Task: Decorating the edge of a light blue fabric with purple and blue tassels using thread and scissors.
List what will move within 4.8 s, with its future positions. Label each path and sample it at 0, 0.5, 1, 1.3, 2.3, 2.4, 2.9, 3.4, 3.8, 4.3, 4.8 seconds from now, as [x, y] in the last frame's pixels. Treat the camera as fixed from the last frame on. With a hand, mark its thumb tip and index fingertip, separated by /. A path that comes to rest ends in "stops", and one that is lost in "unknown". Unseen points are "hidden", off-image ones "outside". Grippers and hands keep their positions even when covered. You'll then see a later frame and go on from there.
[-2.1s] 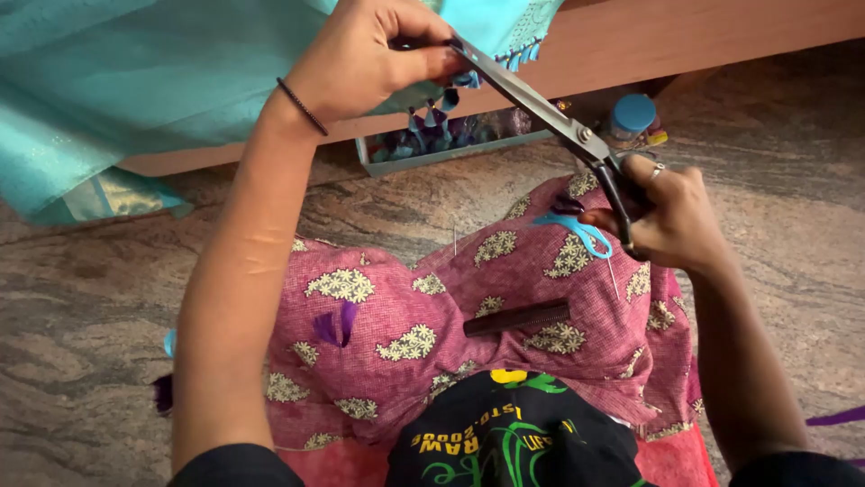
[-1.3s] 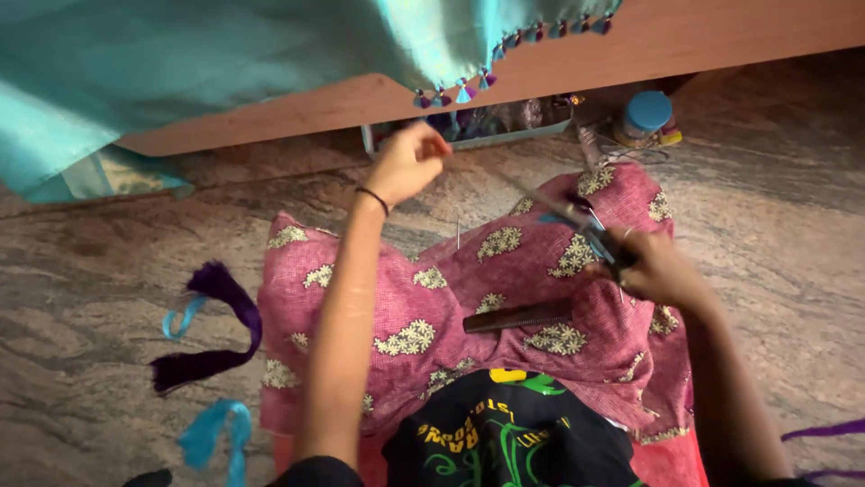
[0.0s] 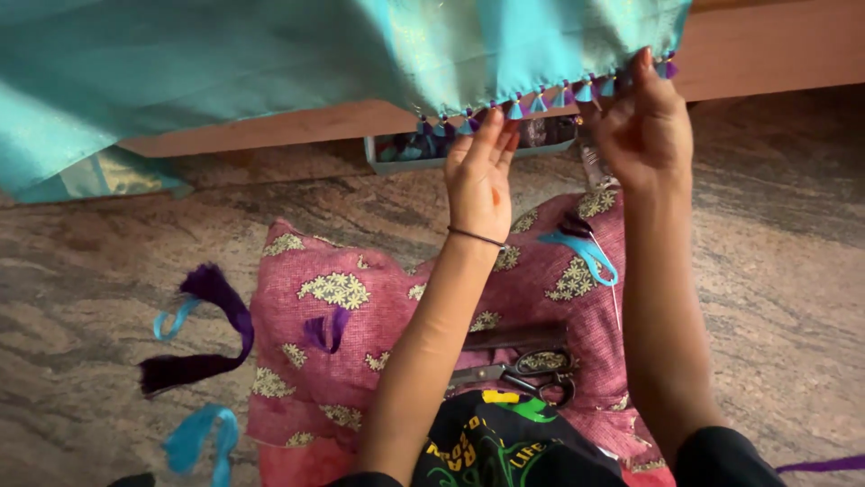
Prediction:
light blue fabric with tassels: [331, 61] [341, 58] [343, 66] [337, 70] [294, 67] [288, 67] [284, 68] [290, 71] [303, 66] stops
left hand: [492, 121]/[494, 119] [438, 133]/[487, 115] [404, 139]/[442, 128] [463, 132]/[464, 132] [415, 150]/[415, 150] [413, 143]/[412, 144] [389, 143]/[397, 130] [416, 138]/[414, 120] [470, 131]/[468, 125] [466, 136]/[463, 120] [387, 141]/[448, 113]
right hand: [650, 55]/[635, 46] [663, 67]/[663, 66] [672, 54]/[664, 50] [669, 53]/[655, 46] [443, 139]/[445, 113] [439, 143]/[448, 118] [560, 79]/[537, 83] [632, 51]/[610, 51] [644, 51]/[625, 46] [639, 56]/[619, 54] [636, 49]/[614, 49]

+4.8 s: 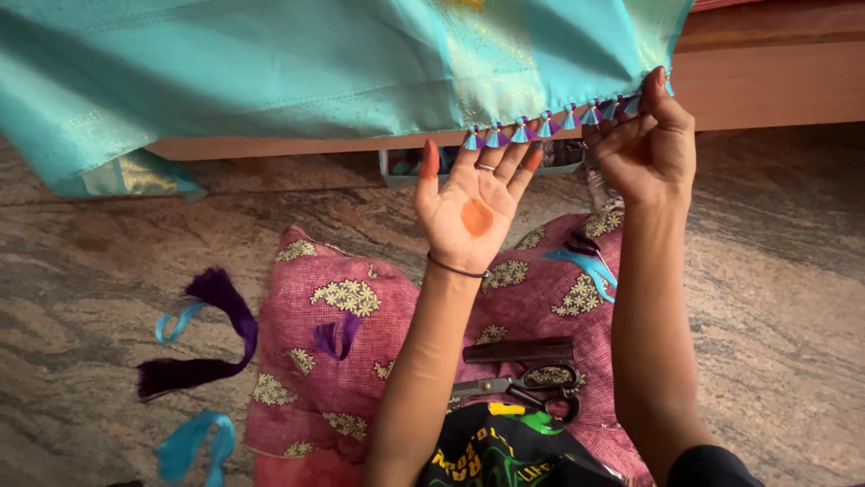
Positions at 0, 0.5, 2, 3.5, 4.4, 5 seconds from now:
light blue fabric with tassels: [338, 72] [327, 82] [334, 73] [361, 50] [377, 44] [395, 46]
left hand: [422, 142]/[485, 118] [420, 147]/[438, 134] [446, 156]/[458, 113] [543, 144]/[541, 147] [563, 133]/[566, 135] [466, 135]/[522, 113]
right hand: [663, 70]/[640, 69] [599, 97]/[589, 99] [615, 101]/[598, 95] [716, 74]/[701, 56] [711, 77]/[694, 67] [723, 68]/[703, 49]

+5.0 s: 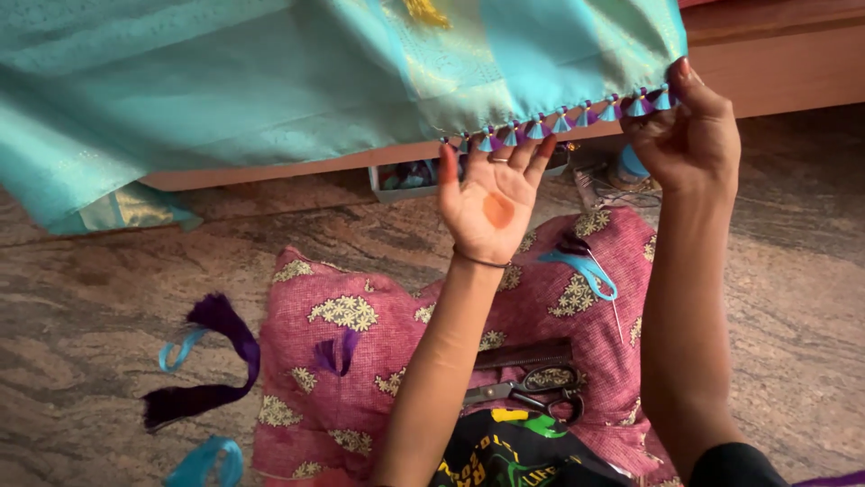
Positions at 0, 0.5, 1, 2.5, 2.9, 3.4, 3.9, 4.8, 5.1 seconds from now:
light blue fabric with tassels: [335, 78] [329, 104] [269, 95] [114, 211] stops
looped blue thread strand: [587, 268] [587, 268] [587, 268] [587, 268] [584, 254] [425, 359] stops
needle with purple thread: [573, 243] [573, 243] [573, 243] [573, 243] [600, 237] [452, 294] [495, 251] [447, 252] [450, 218]
left hand: [439, 147]/[491, 123] [399, 162]/[424, 145] [428, 162]/[428, 154] [407, 196]/[398, 162] [302, 298]/[296, 291] [314, 311]/[312, 308] [320, 307]/[319, 302] [461, 236]/[465, 228] [460, 228]/[464, 226]
right hand: [688, 64]/[668, 46] [684, 72]/[677, 62] [483, 148]/[480, 139] [625, 301]/[636, 297] [594, 290]/[594, 291] [472, 300]/[463, 291] [515, 244]/[530, 239] [473, 202]/[459, 171] [479, 198]/[471, 186]

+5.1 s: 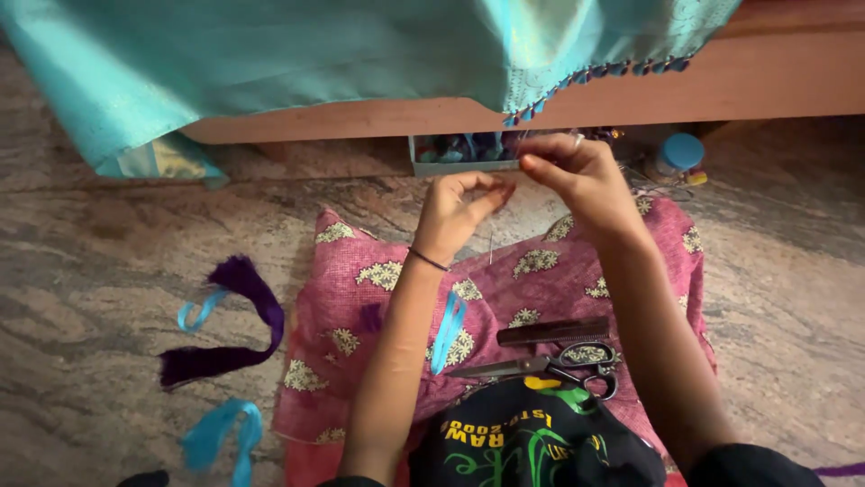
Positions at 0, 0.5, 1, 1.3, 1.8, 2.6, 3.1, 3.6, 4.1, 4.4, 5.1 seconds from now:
light blue fabric with tassels: [358, 54] [357, 48] [361, 56] [365, 54] [374, 39] [367, 27] [367, 33] [367, 38] [363, 45] [360, 60] [360, 67]
needle with purple thread: [511, 169] [508, 188] [491, 167] [492, 166] [493, 169] [489, 168] [486, 171] [489, 168] [490, 171] [491, 173] [484, 180]
left hand: [503, 193]/[506, 193] [476, 112]/[478, 109] [481, 125]/[474, 115] stops
right hand: [528, 163]/[521, 152] [514, 169]/[510, 160] [502, 145]/[501, 138] [499, 148]/[500, 146] [504, 150]/[504, 144] [500, 151]/[499, 146] [498, 149]/[498, 142] [498, 148]/[497, 137] [500, 151]/[500, 142] [502, 152]/[501, 148] [495, 154]/[492, 147]

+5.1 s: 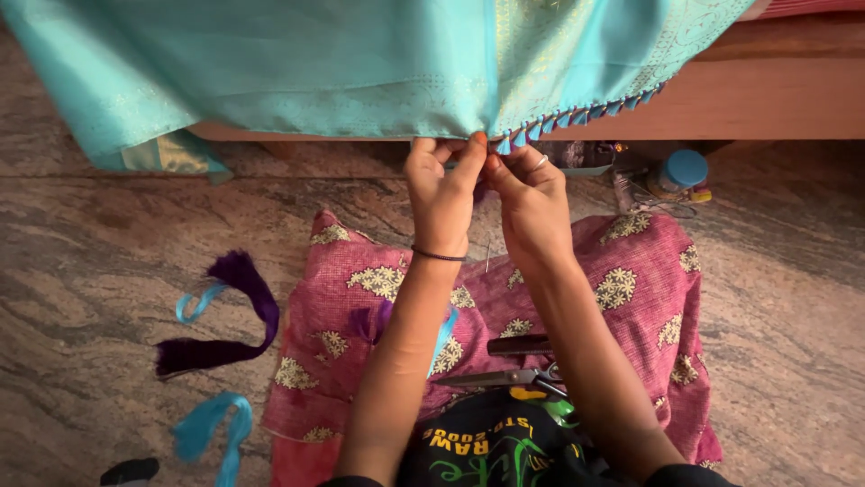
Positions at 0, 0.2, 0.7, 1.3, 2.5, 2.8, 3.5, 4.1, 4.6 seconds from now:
light blue fabric with tassels: [358, 69] [358, 67] [358, 70] [366, 66] [365, 55] [360, 64] [356, 68] [355, 64] [382, 38]
needle with purple thread: [482, 185] [481, 183] [486, 177] [492, 169] [489, 176] [489, 180] [489, 183] [474, 190] [494, 172]
left hand: [481, 137]/[470, 118] [482, 138]/[472, 121] [484, 137]/[473, 118] [488, 137]/[477, 125] [479, 149]/[480, 156] [476, 151]/[477, 157] [475, 153]/[478, 159] [474, 144]/[482, 148] [485, 150]/[485, 148]
right hand: [493, 161]/[490, 154] [493, 160]/[492, 154] [496, 156]/[495, 143] [497, 154]/[493, 137] [499, 162]/[498, 165] [495, 168]/[497, 169] [494, 169]/[495, 165] [487, 173]/[484, 167] [498, 164]/[517, 145]

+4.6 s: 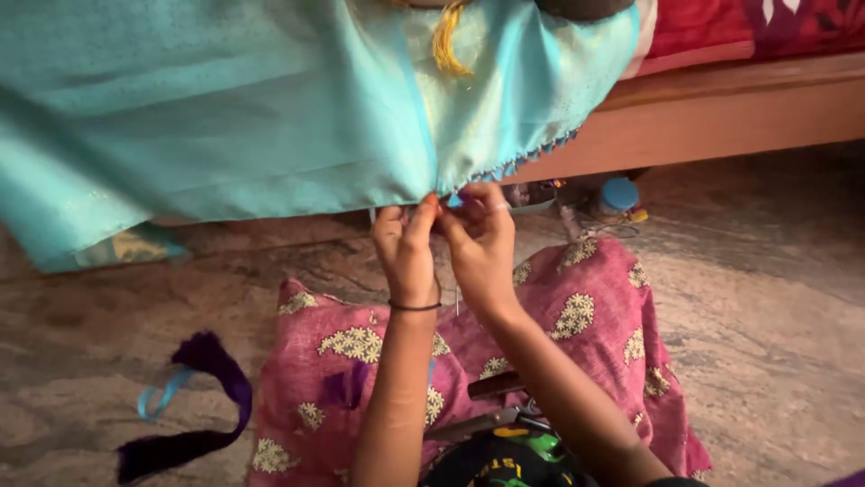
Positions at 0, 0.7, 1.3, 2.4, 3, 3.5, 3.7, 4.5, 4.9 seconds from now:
light blue fabric with tassels: [318, 111] [303, 120] [294, 127] [295, 134] [296, 140] [289, 143] [289, 143] [295, 144] [292, 135]
needle with purple thread: [439, 219] [437, 223] [437, 229] [433, 233] [423, 236] [411, 216] [415, 221] [426, 221] [445, 202]
left hand: [428, 200]/[429, 198] [423, 196]/[427, 208] [414, 196]/[421, 205] [413, 192]/[422, 201] [413, 191]/[420, 199] [391, 187]/[403, 197] [400, 168]/[416, 175] [408, 161]/[425, 171] [442, 199]/[440, 179]
right hand: [443, 211]/[457, 193] [446, 214]/[464, 200] [443, 220]/[445, 220] [438, 221]/[437, 215] [430, 220]/[427, 215] [422, 199]/[419, 192] [416, 204]/[413, 195] [421, 197]/[419, 192] [462, 192]/[459, 183]

